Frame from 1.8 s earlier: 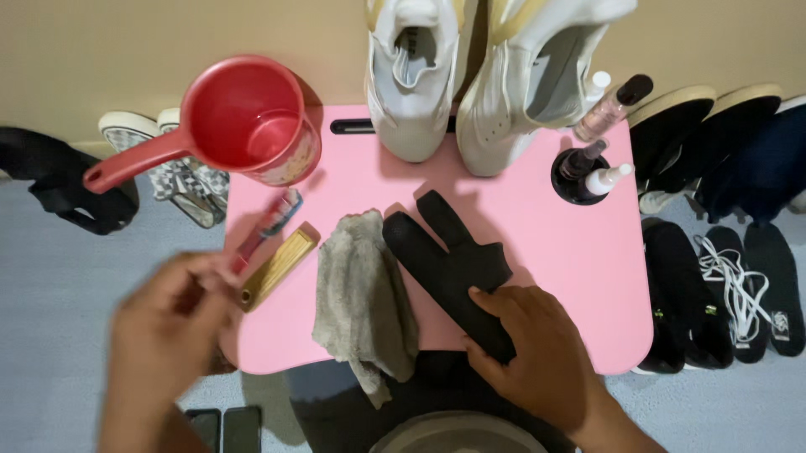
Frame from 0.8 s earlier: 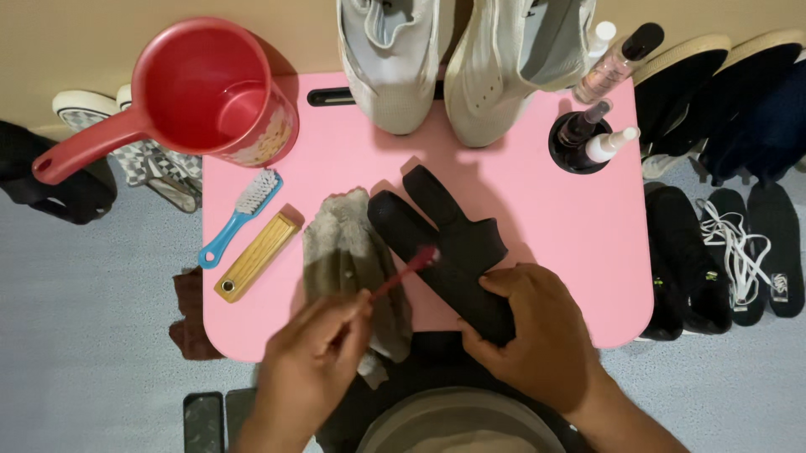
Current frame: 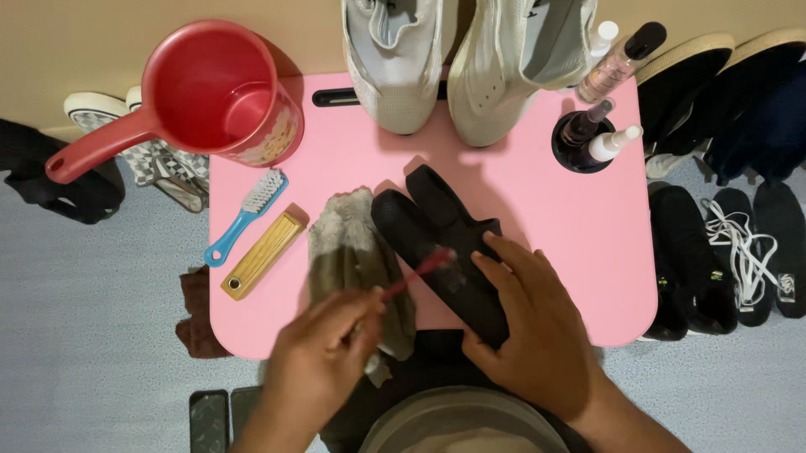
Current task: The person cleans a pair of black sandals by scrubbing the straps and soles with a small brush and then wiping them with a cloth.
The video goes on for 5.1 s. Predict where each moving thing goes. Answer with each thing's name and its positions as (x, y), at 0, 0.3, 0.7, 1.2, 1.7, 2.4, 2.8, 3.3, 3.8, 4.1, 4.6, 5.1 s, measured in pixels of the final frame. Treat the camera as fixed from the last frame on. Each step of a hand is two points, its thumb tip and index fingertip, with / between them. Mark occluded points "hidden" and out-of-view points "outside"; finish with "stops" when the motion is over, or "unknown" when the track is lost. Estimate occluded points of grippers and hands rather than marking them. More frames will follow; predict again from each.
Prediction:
red toothbrush: (395, 289) (397, 295) (400, 301) (401, 301) (417, 318) (407, 308) (384, 300) (384, 308) (407, 317) (407, 314) (378, 303) (415, 332)
black strap sandal: (448, 258) (447, 254) (451, 252) (461, 248) (461, 245) (451, 255) stops
left hand: (376, 317)/(380, 308) (378, 321)/(383, 307) (386, 333)/(389, 325) (389, 322)/(392, 320) (407, 337)/(409, 323) (390, 339)/(393, 332) (374, 325)/(377, 310) (369, 336)/(376, 318) (389, 340)/(395, 336) (393, 335)/(396, 330) (366, 324)/(370, 309) (400, 352)/(405, 338)
right hand: (471, 327)/(477, 257) (475, 323)/(480, 251) (478, 321)/(485, 248) (487, 320)/(492, 241) (487, 309)/(496, 235) (477, 329)/(485, 251) (474, 323)/(480, 258) stops

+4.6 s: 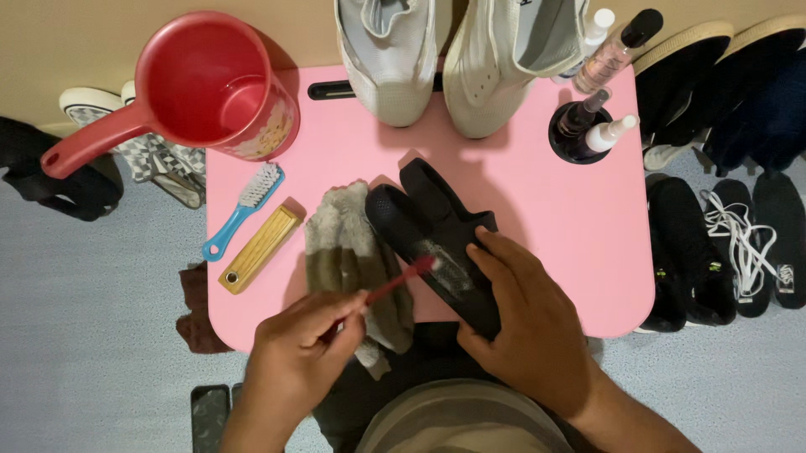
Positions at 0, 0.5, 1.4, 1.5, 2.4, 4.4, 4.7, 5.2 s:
red toothbrush: (375, 294) (412, 322) (378, 286) (373, 282) (376, 294) (396, 304) (398, 305) (383, 298)
left hand: (363, 315)/(367, 300) (397, 342)/(402, 329) (366, 307)/(372, 292) (358, 307)/(363, 287) (361, 321)/(366, 304) (388, 323)/(390, 311) (386, 323)/(389, 317) (378, 323)/(382, 311)
right hand: (472, 319)/(474, 248) (469, 319)/(475, 248) (474, 323)/(482, 242) (483, 334)/(492, 246) (466, 317)/(464, 254) outside (487, 386)/(490, 328) (470, 316)/(494, 244)

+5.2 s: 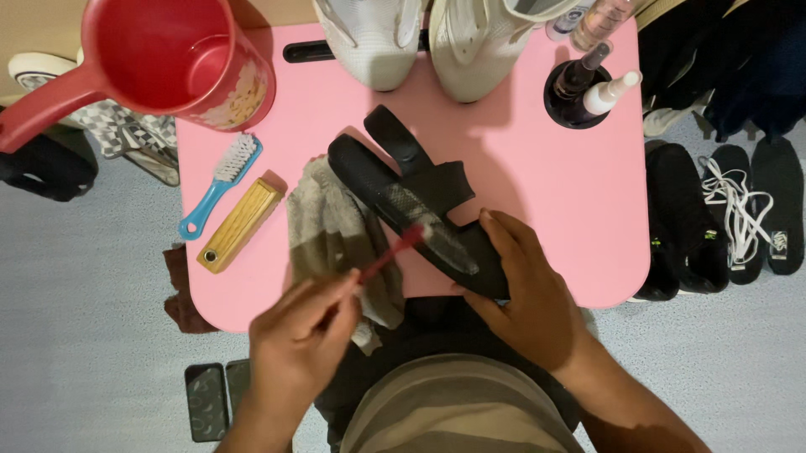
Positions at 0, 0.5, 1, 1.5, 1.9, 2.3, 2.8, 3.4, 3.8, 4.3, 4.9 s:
red toothbrush: (366, 274) (397, 297) (368, 283) (367, 285) (357, 272) (397, 301) (358, 277) (347, 261) (345, 261) (363, 268) (408, 304)
left hand: (362, 300)/(366, 289) (375, 313)/(383, 304) (361, 307)/(364, 312) (352, 313)/(356, 297) (353, 303)/(355, 288) (377, 320)/(381, 313) (357, 304)/(359, 286) (340, 285)/(342, 274) (343, 285)/(347, 270) (348, 292)/(350, 275) (393, 320)/(395, 304)
right hand: (459, 291)/(483, 215) (463, 288)/(486, 212) (463, 297)/(476, 225) (461, 304)/(469, 237) (463, 300)/(473, 230) (461, 298)/(476, 225) (466, 296)/(478, 222) (465, 293)/(480, 219) (462, 291)/(481, 217) (463, 297)/(475, 226) (462, 291)/(481, 216)

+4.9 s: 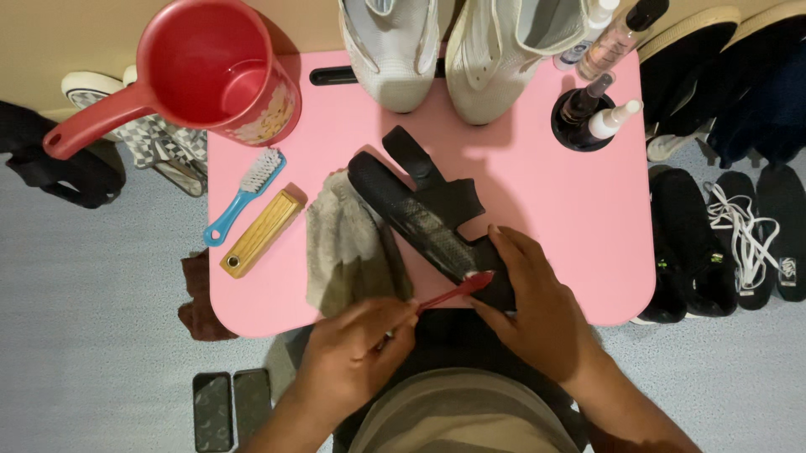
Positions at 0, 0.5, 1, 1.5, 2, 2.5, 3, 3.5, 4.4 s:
red toothbrush: (423, 307) (399, 279) (407, 286) (374, 264) (401, 290) (332, 267) (255, 282) stops
grey cloth: (355, 253) (355, 253) (355, 253) (355, 253) (355, 253) (355, 253) (355, 253) (355, 253) (394, 218)
left hand: (408, 323)/(411, 308) (393, 302)/(390, 296) (390, 302)/(394, 291) (368, 289)/(375, 282) (377, 304)/(385, 302) (318, 290)/(321, 269) (250, 300)/(248, 284) (287, 298)/(282, 287) (419, 236)/(411, 196)

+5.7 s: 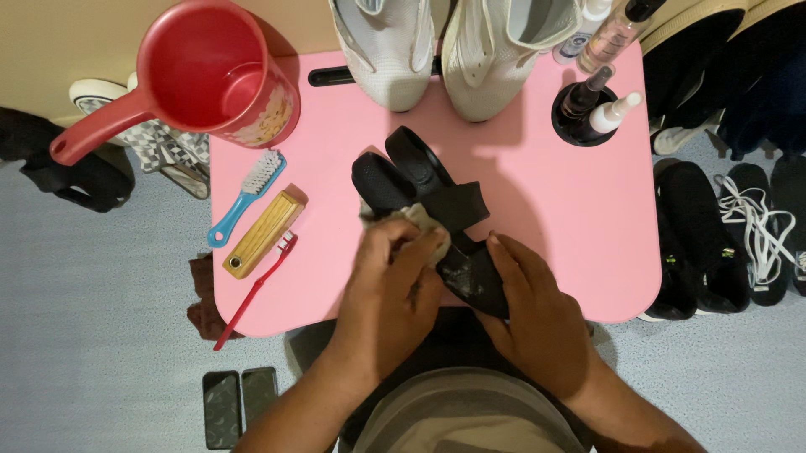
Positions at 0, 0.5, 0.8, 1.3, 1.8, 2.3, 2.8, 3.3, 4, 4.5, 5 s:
black strap sandal: (438, 223) (436, 219) (437, 222) (441, 221) (440, 222) (441, 219) (436, 224) (440, 220) (439, 226) (433, 256) (436, 260)
grey cloth: (409, 232) (426, 249) (399, 262) (423, 254) (400, 275) (436, 240) (448, 288) (406, 266) (382, 292) (360, 253) (360, 253)
left hand: (423, 266)/(440, 232) (461, 296)/(482, 282) (372, 252)/(385, 221) (445, 285)/(452, 275) (382, 240)/(394, 209) (444, 270)/(462, 243) (456, 316)/(472, 312) (403, 255)/(410, 231) (343, 260)/(350, 233) (441, 356)/(404, 287) (434, 371)/(400, 296)
right hand: (479, 306)/(492, 239) (479, 312)/(492, 239) (478, 308)/(492, 239) (478, 307)/(496, 236) (481, 310)/(495, 238) (474, 305)/(493, 239) (484, 321)/(486, 245) (475, 304)/(496, 235) (468, 307)/(495, 236) (432, 359)/(468, 260) (483, 299)/(468, 250)

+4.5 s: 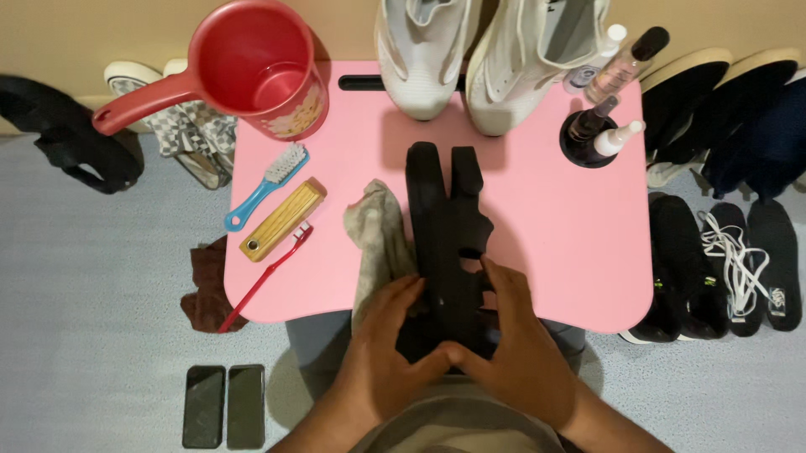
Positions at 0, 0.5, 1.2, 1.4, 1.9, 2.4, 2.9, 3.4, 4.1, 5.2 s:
red toothbrush: (267, 274) (267, 274) (267, 274) (267, 274) (267, 274) (267, 275) (282, 278) (216, 98) (229, 75) (386, 266)
black strap sandal: (451, 249) (453, 253) (486, 270) (500, 266) (475, 258) (475, 249) (484, 239) (480, 246) (486, 245) (474, 256)
left hand: (453, 344)/(420, 278) (444, 359)/(417, 284) (401, 292)/(405, 250) (400, 258)/(404, 218) (322, 253)/(318, 224) (265, 292)/(257, 268) (269, 298)/(266, 280) (186, 111)/(193, 121) (184, 83)/(202, 78) (371, 288)/(379, 259)
right hand: (445, 345)/(483, 255) (493, 295)/(485, 245) (504, 286)/(495, 246) (504, 277)/(504, 236) (473, 277)/(492, 242) (477, 273)/(508, 240) (486, 263)/(515, 235) (480, 273)/(510, 237) (488, 273)/(509, 246) (470, 286)/(493, 240)

